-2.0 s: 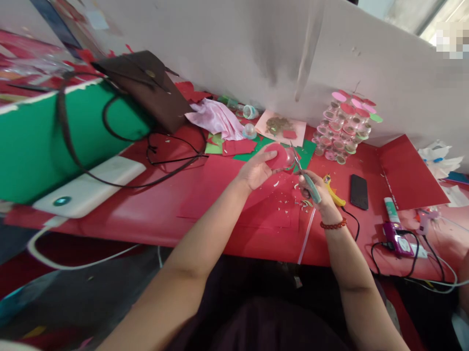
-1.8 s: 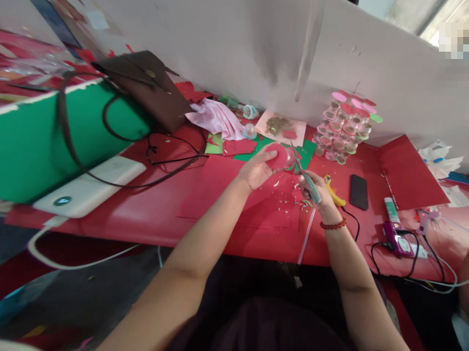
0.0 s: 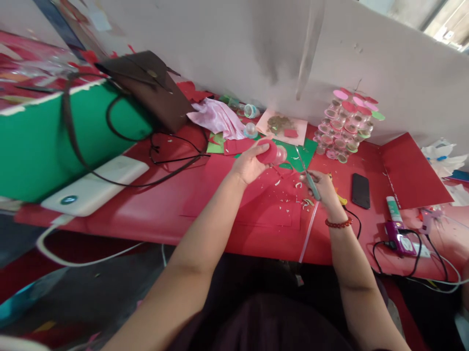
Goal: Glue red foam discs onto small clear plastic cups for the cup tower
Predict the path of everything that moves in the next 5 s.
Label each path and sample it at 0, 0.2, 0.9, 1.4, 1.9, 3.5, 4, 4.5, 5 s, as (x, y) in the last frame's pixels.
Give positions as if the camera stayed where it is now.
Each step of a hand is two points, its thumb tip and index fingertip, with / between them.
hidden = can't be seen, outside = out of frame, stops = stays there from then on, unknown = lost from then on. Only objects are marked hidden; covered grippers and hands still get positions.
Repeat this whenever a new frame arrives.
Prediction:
clear plastic cup with red foam disc: (273, 153) (273, 152) (293, 157) (300, 161) (303, 161) (300, 167) (302, 170) (301, 172) (297, 168)
green-handled scissors: (309, 178) (294, 177) (294, 196) stops
left hand: (268, 144)/(271, 137) (267, 143)/(269, 142) (288, 152)/(288, 154) (295, 159)/(294, 166) (294, 168)/(293, 169) unknown
right hand: (298, 178)/(299, 176) (291, 186)/(293, 178) (304, 171)/(304, 166) (308, 169)/(308, 174) (307, 168)/(308, 175) (305, 172)/(305, 177) (308, 172)/(307, 178) (307, 166)/(306, 179) (304, 165)/(304, 178)

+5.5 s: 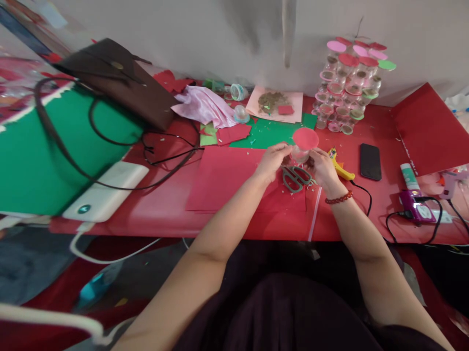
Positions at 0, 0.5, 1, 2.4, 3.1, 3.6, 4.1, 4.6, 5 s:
left hand: (294, 147)/(290, 154) (292, 142)/(290, 156) stops
right hand: (303, 147)/(306, 155) (305, 140)/(307, 154) (309, 138)/(308, 155) (304, 138)/(303, 156) (306, 139)/(309, 157) (301, 142)/(307, 157) (305, 140)/(306, 155) stops

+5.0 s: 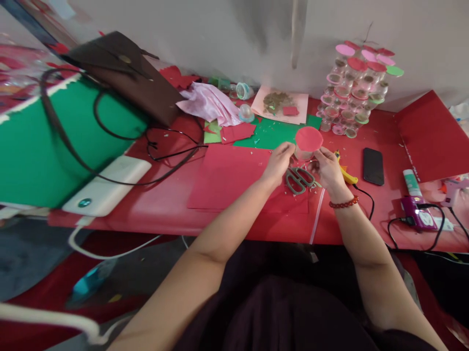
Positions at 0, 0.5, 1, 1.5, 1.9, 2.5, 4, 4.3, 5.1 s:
clear plastic cup with red foam disc: (307, 143) (312, 146) (308, 132) (306, 134) (310, 139) (307, 136) (319, 131) (308, 136) (303, 138)
left hand: (295, 142)/(293, 153) (310, 158)/(302, 147) (303, 156)/(298, 136) (305, 157)/(302, 140) (294, 138)/(292, 148) (299, 141)/(291, 153) (296, 146)/(290, 157) (307, 155)/(299, 139) (308, 157)/(301, 144)
right hand: (311, 143)/(313, 155) (327, 141)/(325, 150) (312, 147)/(315, 142) (311, 146)/(312, 155) (312, 147)/(314, 155) (310, 145)/(310, 156) (317, 145)/(316, 154) (310, 146)/(311, 156) (307, 148)/(308, 158)

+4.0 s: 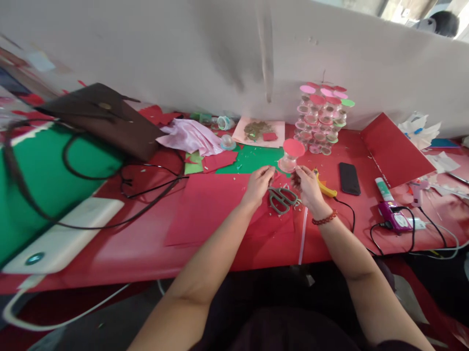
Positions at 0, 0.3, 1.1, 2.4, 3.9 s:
clear plastic cup with red foam disc: (292, 154) (283, 159) (279, 162) (260, 153) (303, 149)
left hand: (274, 168)/(270, 179) (284, 176)/(276, 162) (285, 178)/(278, 166) (271, 165)/(265, 163) (274, 158)/(274, 151)
right hand: (292, 165)/(294, 173) (286, 168)/(289, 176) (284, 169)/(286, 178) (280, 174)/(280, 185) (275, 188)/(274, 191)

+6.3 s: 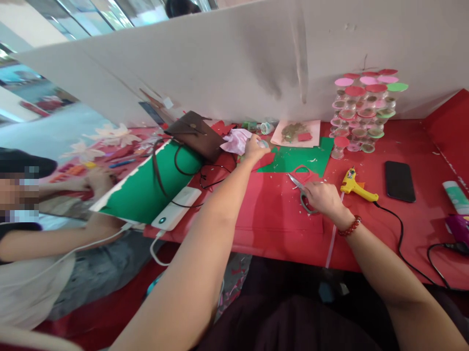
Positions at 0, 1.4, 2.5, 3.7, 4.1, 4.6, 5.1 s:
small clear plastic cup: (262, 145) (277, 155) (301, 171) (296, 172) (297, 178) (299, 179) (301, 175)
left hand: (269, 150)/(261, 141) (279, 146)/(280, 139) (300, 176)/(301, 158) (302, 177)/(301, 162) (296, 164)/(298, 170) (294, 160)/(302, 171) (297, 169)/(300, 170)
right hand: (305, 188)/(308, 193) (307, 180)/(305, 184) (307, 173)/(312, 180) (311, 171)/(317, 180) (321, 163)/(325, 177) (308, 174)/(307, 179) (309, 174)/(311, 176)

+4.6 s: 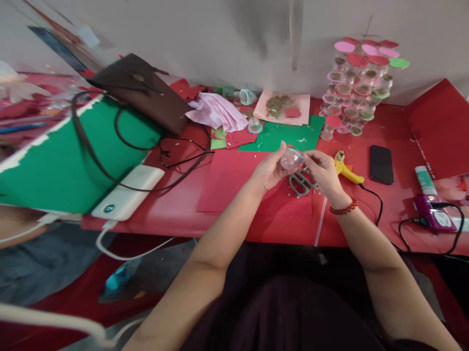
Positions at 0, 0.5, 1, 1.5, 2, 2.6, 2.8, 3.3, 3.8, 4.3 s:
small clear plastic cup: (292, 160) (293, 155) (293, 155) (291, 155) (293, 158) (287, 151) (292, 154) (296, 158) stops
left hand: (284, 138)/(293, 151) (286, 149)/(291, 150) (287, 153)/(285, 153) (287, 153)/(289, 150) (290, 161)/(292, 156) (281, 157)/(288, 149) (285, 157)/(290, 151) (302, 160)/(298, 149) stops
right hand: (300, 155)/(299, 160) (302, 155)/(303, 157) (305, 159)/(301, 162) (302, 157)/(299, 161) (300, 157)/(298, 162) (304, 149)/(306, 154) (298, 154)/(298, 158) (298, 155)/(300, 161) (297, 155)/(301, 162) (296, 163)/(303, 165)

